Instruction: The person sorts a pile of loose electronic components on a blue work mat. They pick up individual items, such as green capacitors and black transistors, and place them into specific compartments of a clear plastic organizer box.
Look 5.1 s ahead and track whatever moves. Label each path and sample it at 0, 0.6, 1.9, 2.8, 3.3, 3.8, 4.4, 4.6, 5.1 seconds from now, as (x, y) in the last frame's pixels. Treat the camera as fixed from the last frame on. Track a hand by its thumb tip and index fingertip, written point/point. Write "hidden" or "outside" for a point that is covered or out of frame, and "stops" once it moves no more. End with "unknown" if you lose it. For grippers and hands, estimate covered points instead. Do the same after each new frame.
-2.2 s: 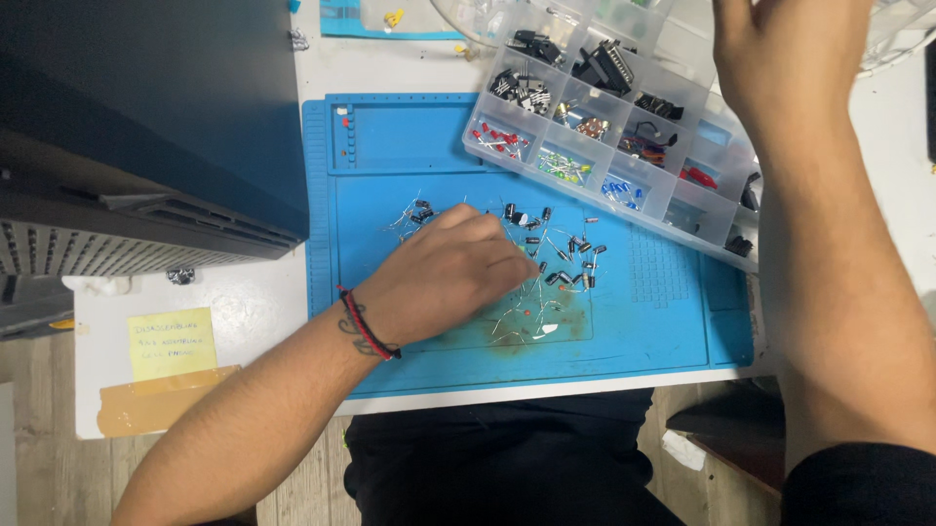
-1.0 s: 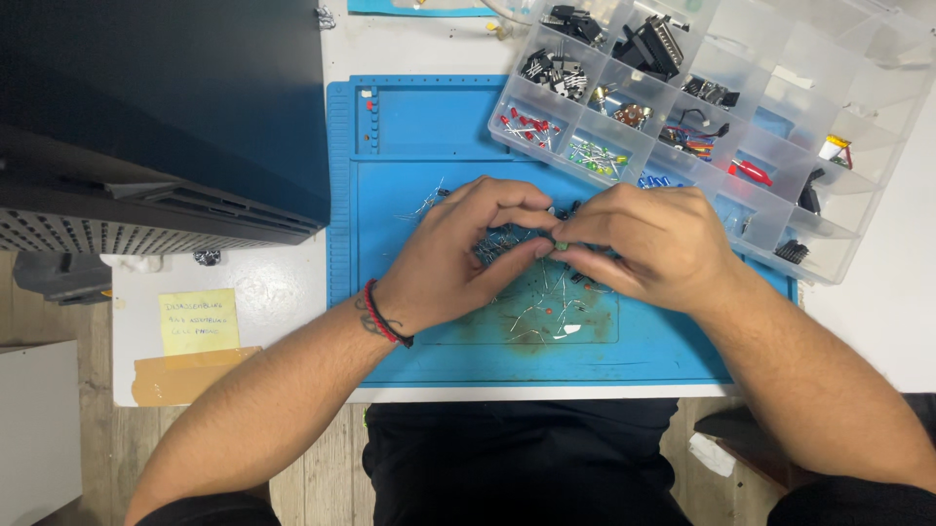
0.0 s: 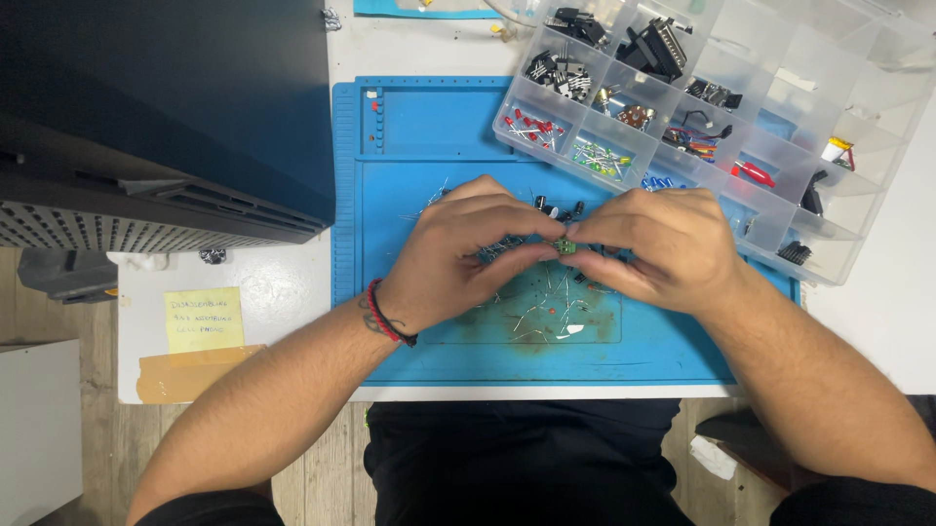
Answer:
green terminal block: (566, 247) (566, 242) (620, 205) (670, 145) hidden hidden hidden hidden hidden
left hand: (553, 252)/(562, 236) (546, 242)/(560, 237) (407, 196)/(426, 217) (418, 211)/(420, 218) (429, 205)/(426, 210) (454, 214)/(443, 226) (464, 223)/(464, 227) (487, 228)/(487, 229) (513, 236)/(505, 242)
right hand: (568, 261)/(576, 235) (568, 256)/(575, 239) (598, 202)/(635, 221) (647, 146)/(671, 135) outside outside (550, 251)/(547, 241) (548, 254)/(549, 231) (566, 251)/(567, 240)

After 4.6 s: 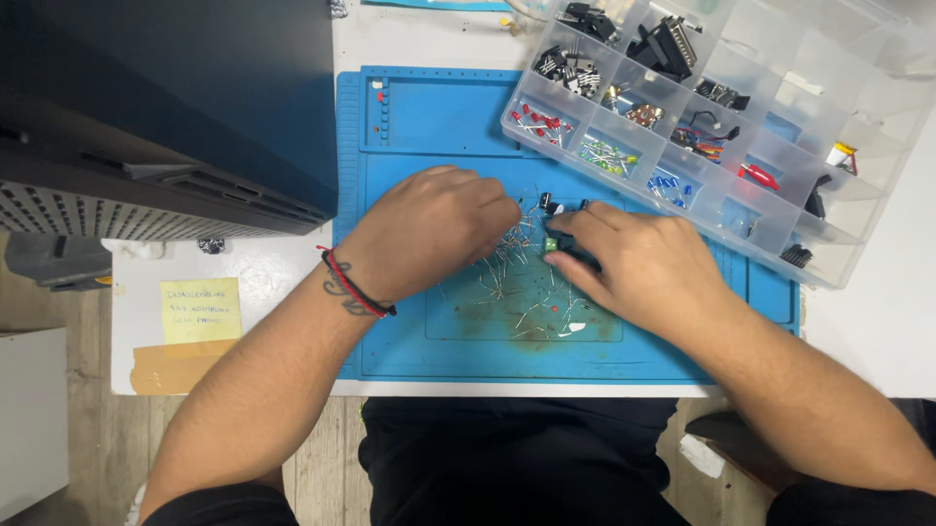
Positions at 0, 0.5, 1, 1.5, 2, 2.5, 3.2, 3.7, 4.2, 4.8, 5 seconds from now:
left hand: (495, 226)/(495, 227) (521, 234)/(512, 241) (544, 245)/(535, 234) (558, 255)/(553, 245) (556, 251)/(552, 244) (557, 253)/(548, 246) (560, 253)/(566, 242) (558, 252)/(561, 244) stops
right hand: (557, 253)/(557, 231) (574, 252)/(576, 240) (568, 242)/(564, 231) (562, 253)/(564, 247) (569, 247)/(567, 234) (575, 241)/(571, 226) (574, 245)/(576, 244) (573, 243)/(575, 244) (571, 248)/(576, 247) (567, 256)/(577, 251) (568, 248)/(577, 248)

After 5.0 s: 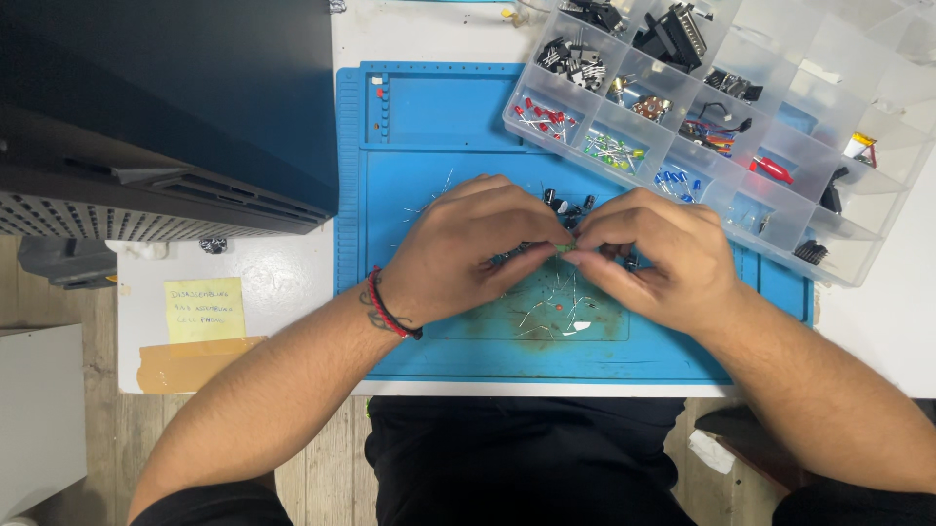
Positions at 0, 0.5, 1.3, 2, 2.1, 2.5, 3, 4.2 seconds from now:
green terminal block: (565, 248) (569, 251) (568, 249) (574, 268) (575, 268) (571, 258) (567, 256) (573, 252)
left hand: (557, 244)/(569, 242) (559, 253)/(573, 249) (566, 251)/(572, 243) (573, 275)/(569, 276) (573, 276)/(571, 277) (571, 265)/(573, 256) (564, 258)/(572, 249) (564, 252)/(578, 248)
right hand: (570, 245)/(578, 246) (576, 245)/(579, 250) (573, 250)/(575, 249) (578, 265)/(574, 269) (576, 264)/(574, 270) (581, 262)/(581, 259) (577, 254)/(575, 252) (577, 249)/(584, 246)

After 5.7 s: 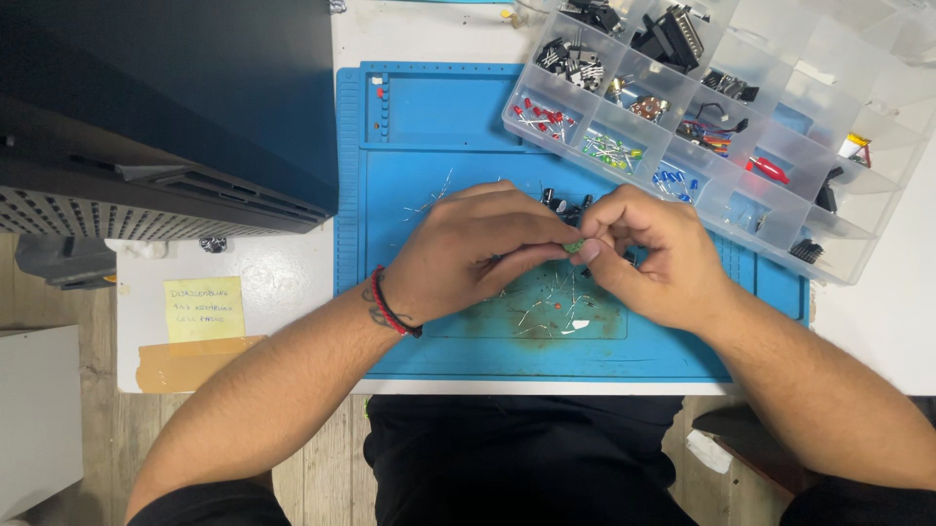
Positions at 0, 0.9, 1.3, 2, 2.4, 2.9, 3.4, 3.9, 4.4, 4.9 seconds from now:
small black capacitor: hidden hidden hidden (522, 233) (535, 240) (549, 237) (550, 234) (562, 231) (566, 241) (566, 240)
left hand: (568, 250)/(581, 242) (540, 225)/(545, 190) (514, 215)/(537, 204) (499, 214)/(485, 235) (521, 218)/(512, 233) (536, 253)/(505, 250) (542, 239)/(522, 238) (561, 235)/(555, 228) (551, 225)/(558, 233) (518, 215)/(560, 231)
right hand: (581, 243)/(584, 238) outside/(789, 10) (629, 177)/(625, 148) (545, 251)/(535, 224) (552, 242)/(549, 234) (564, 238)/(560, 223) (572, 230)/(573, 226) (579, 233)/(584, 226) (574, 239)/(583, 236) (579, 236)/(579, 238)

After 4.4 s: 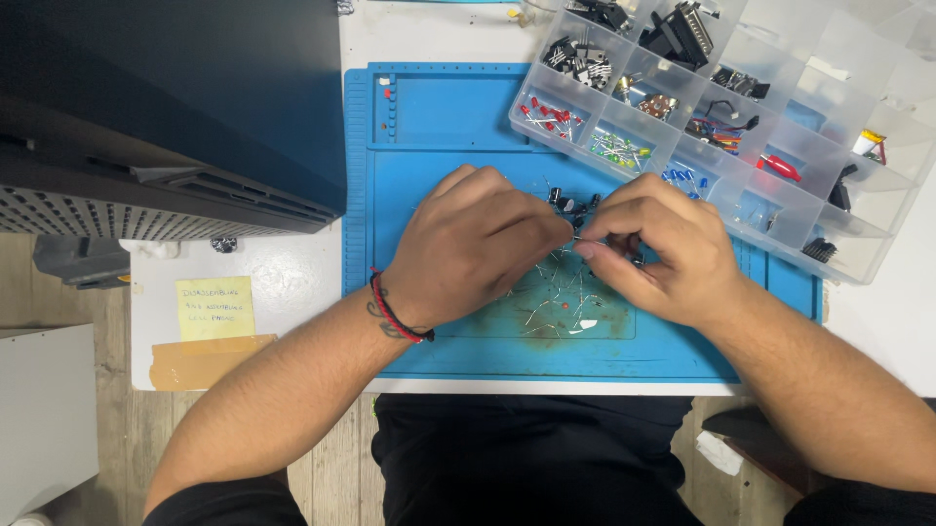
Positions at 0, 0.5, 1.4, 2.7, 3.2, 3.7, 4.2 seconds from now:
small black capacitor: (572, 240) (573, 239) (578, 228) (793, 46) (838, 9) outside hidden
left hand: (557, 224)/(564, 231) (524, 214)/(566, 229) (528, 206)/(568, 225) (563, 227)/(575, 210) (565, 233)/(577, 217) stops
right hand: (581, 238)/(590, 234) (586, 235)/(585, 237) (597, 219)/(592, 220) (849, 73)/(845, 79) (909, 16)/(886, 25) outside outside/(876, 34)

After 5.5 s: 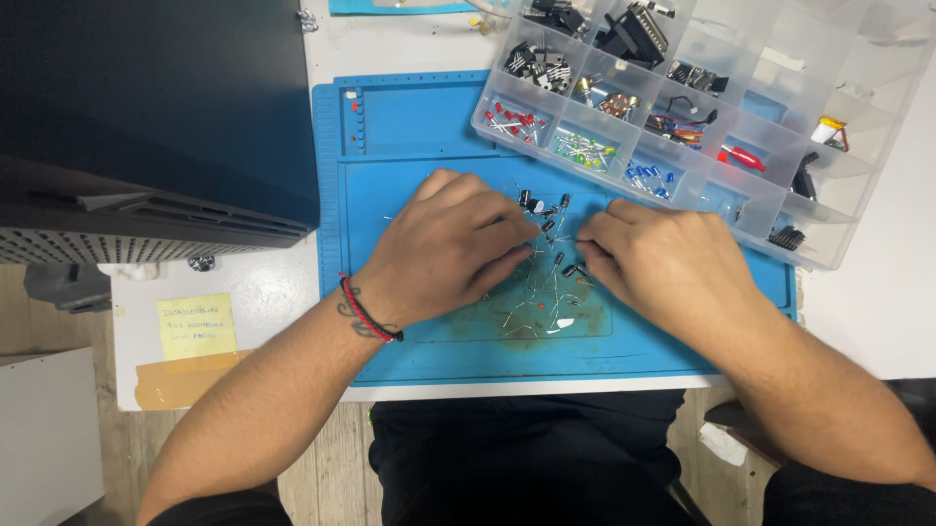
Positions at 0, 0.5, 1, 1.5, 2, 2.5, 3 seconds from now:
tiny component with thin wire leads: (566, 241) (555, 247) (627, 183) (767, 13) hidden hidden hidden
left hand: (531, 248)/(532, 234) (540, 261)/(538, 237) (533, 263)/(531, 243) (530, 248)/(520, 249) (530, 247)/(521, 249) (531, 242)/(537, 223) (544, 267)/(546, 212)
right hand: (589, 246)/(598, 241) (580, 252)/(577, 247) (660, 188)/(652, 191) (793, 27)/(795, 21) outside (585, 231)/(579, 211) (558, 255)/(548, 247)

